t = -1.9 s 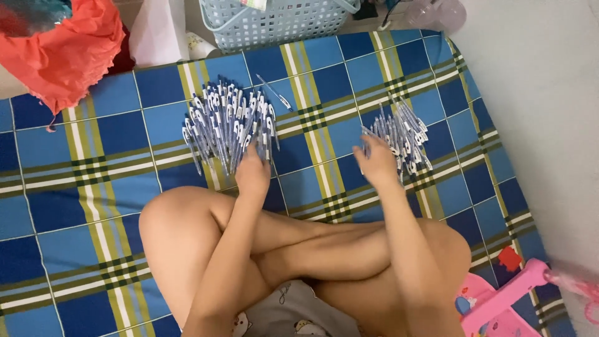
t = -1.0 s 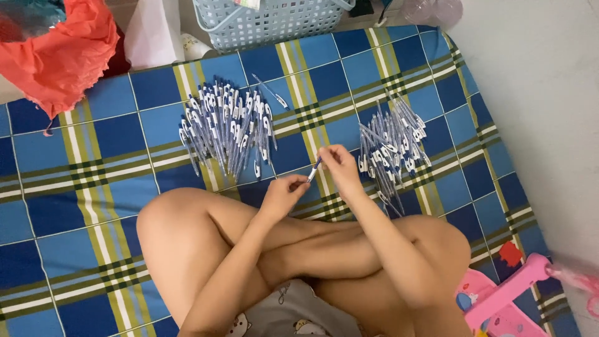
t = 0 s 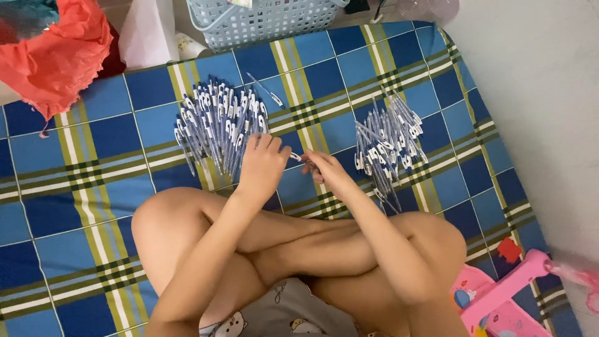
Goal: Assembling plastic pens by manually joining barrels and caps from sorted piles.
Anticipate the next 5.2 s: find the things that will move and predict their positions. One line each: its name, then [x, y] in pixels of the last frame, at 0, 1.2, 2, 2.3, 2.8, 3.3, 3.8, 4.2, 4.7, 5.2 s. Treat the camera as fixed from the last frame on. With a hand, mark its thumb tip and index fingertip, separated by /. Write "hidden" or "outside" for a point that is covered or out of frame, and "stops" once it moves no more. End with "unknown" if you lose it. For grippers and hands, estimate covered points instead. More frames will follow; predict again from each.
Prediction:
blue and white plastic pen: [288, 154] [285, 166] [290, 169] [289, 168] [299, 171] [304, 169] [382, 144] hidden hidden hidden
blue and white plastic pen: hidden hidden hidden hidden hidden hidden [251, 151] [262, 150] [295, 170] [299, 164]
left hand: [282, 150]/[284, 152] [288, 171]/[288, 161] [289, 176]/[291, 167] [290, 176]/[292, 166] [298, 179]/[299, 169] [308, 178]/[303, 169] [256, 161]/[249, 158] [261, 153]/[253, 137] [299, 184]/[300, 147] [302, 166]/[306, 163]
right hand: [308, 152]/[299, 160] [334, 138]/[327, 151] [323, 144]/[321, 151] [329, 145]/[315, 148] [315, 150]/[310, 150] [304, 161]/[309, 150] [382, 144]/[382, 134] [346, 147]/[349, 138] [291, 174]/[296, 168] [312, 154]/[309, 154]

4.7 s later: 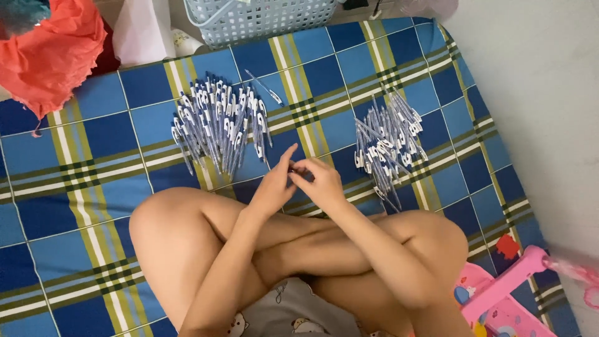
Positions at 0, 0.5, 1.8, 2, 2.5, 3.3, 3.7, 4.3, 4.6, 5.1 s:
blue and white plastic pen: [293, 169] [297, 164] [296, 169] [295, 162] [285, 147] [275, 177] [278, 164] [284, 171] [286, 171] [297, 173]
left hand: [297, 184]/[298, 147] [300, 166]/[304, 163] [299, 174]/[300, 166] [292, 166]/[295, 161] [276, 145]/[281, 145] [276, 163]/[272, 146] [282, 169]/[279, 156] [285, 176]/[286, 166] [290, 177]/[289, 168] [299, 183]/[296, 173]
right hand: [289, 174]/[293, 168] [310, 154]/[307, 153] [352, 132]/[344, 133] [320, 152]/[315, 151] [313, 156]/[310, 150] [325, 140]/[324, 150] [327, 140]/[327, 151] [317, 147]/[320, 150] [329, 146]/[314, 141] [305, 155]/[301, 149]

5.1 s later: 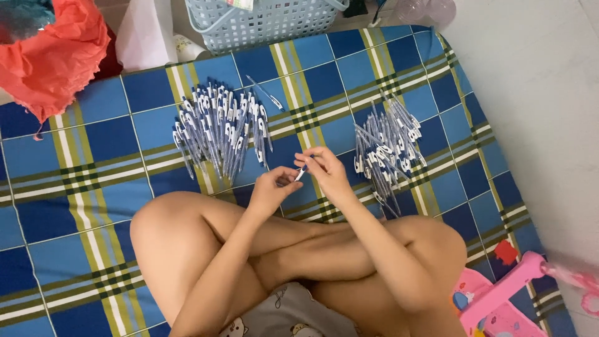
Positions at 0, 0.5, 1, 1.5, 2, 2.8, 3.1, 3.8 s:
blue and white plastic pen: [299, 175] [303, 177] [364, 137] hidden hidden hidden hidden hidden
blue and white plastic pen: hidden hidden hidden [240, 138] [297, 176] [295, 176] [299, 170] [284, 148]
left hand: [300, 186]/[297, 176] [307, 185]/[302, 178] [247, 142]/[241, 134] [241, 142]/[240, 133] [295, 188]/[297, 176] [298, 179]/[299, 175] [292, 167]/[295, 169] [278, 149]/[282, 146]
right hand: [306, 158]/[303, 152] [309, 166]/[302, 162] [359, 153]/[357, 135] [353, 140]/[358, 135] [309, 158]/[312, 156] [345, 141]/[335, 140] [318, 156]/[311, 159] [321, 157]/[317, 151]

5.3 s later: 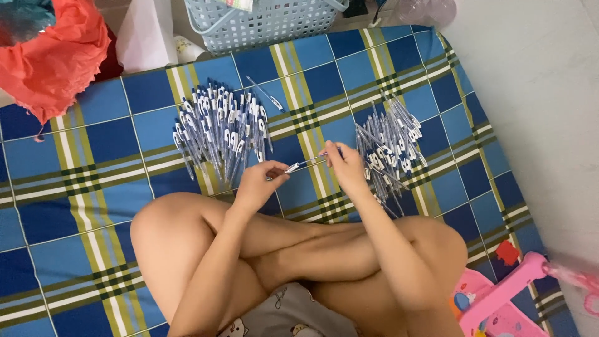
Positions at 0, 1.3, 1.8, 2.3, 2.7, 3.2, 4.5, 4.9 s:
blue and white plastic pen: [287, 171] [300, 175] [332, 152] [371, 138] hidden hidden hidden hidden
blue and white plastic pen: hidden hidden hidden hidden [261, 150] [285, 170] [295, 174] [290, 174]
left hand: [287, 177]/[287, 168] [300, 184]/[300, 175] [300, 163]/[294, 159] [262, 158]/[254, 147] [265, 162]/[250, 150] [286, 177]/[278, 153] [302, 178]/[302, 174] [296, 178]/[295, 171]
right hand: [328, 143]/[321, 155] [310, 162]/[311, 168] [324, 156]/[326, 150] [369, 146]/[377, 139] [341, 158]/[346, 150] [298, 176]/[290, 159] [312, 153]/[312, 155] [323, 152]/[316, 155]

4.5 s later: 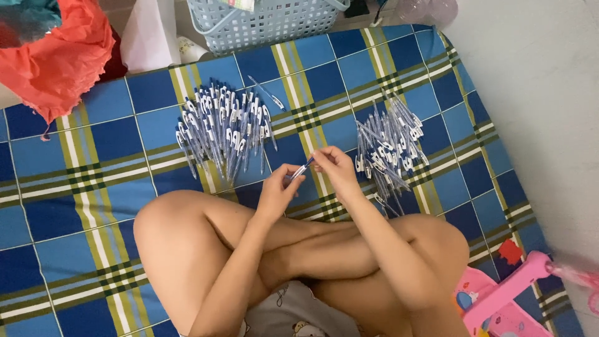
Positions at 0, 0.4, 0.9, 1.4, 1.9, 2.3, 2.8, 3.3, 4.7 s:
blue and white plastic pen: [297, 173] [291, 173] [289, 161] [267, 159] [278, 184] [286, 169] [286, 174] [289, 174] [346, 149]
left hand: [303, 177]/[303, 172] [298, 177]/[297, 169] [283, 154]/[286, 156] [273, 163]/[275, 154] [277, 165]/[290, 162] [288, 175]/[290, 164] [291, 179]/[294, 169] [292, 178]/[295, 168] [280, 155]/[275, 148]
right hand: [314, 151]/[313, 153] [324, 151]/[317, 154] [301, 161]/[295, 163] [317, 153]/[314, 152] [321, 149]/[317, 158] [324, 145]/[323, 158] [319, 148]/[323, 158] [326, 151]/[309, 151] [337, 151]/[337, 138]

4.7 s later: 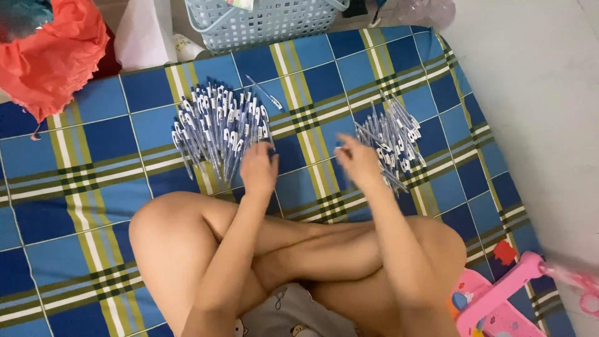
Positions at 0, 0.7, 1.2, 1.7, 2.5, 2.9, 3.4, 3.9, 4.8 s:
blue and white plastic pen: hidden [286, 160] [301, 174] [297, 174] [290, 168] [293, 155] [272, 144] [273, 182] [287, 176]
left hand: [276, 156]/[271, 148] [281, 176]/[278, 157] [302, 184]/[302, 173] [297, 176]/[301, 175] [293, 173]/[296, 167] [283, 153]/[290, 153] [269, 149]/[272, 143] [274, 167]/[277, 157] [288, 181]/[290, 170]
right hand: [334, 152]/[334, 139] [325, 149]/[323, 148] [305, 158]/[308, 163] [331, 140]/[327, 144] [316, 154]/[310, 160] [308, 155]/[299, 160] [313, 159]/[309, 155] [328, 144]/[325, 147] [323, 145]/[320, 152]

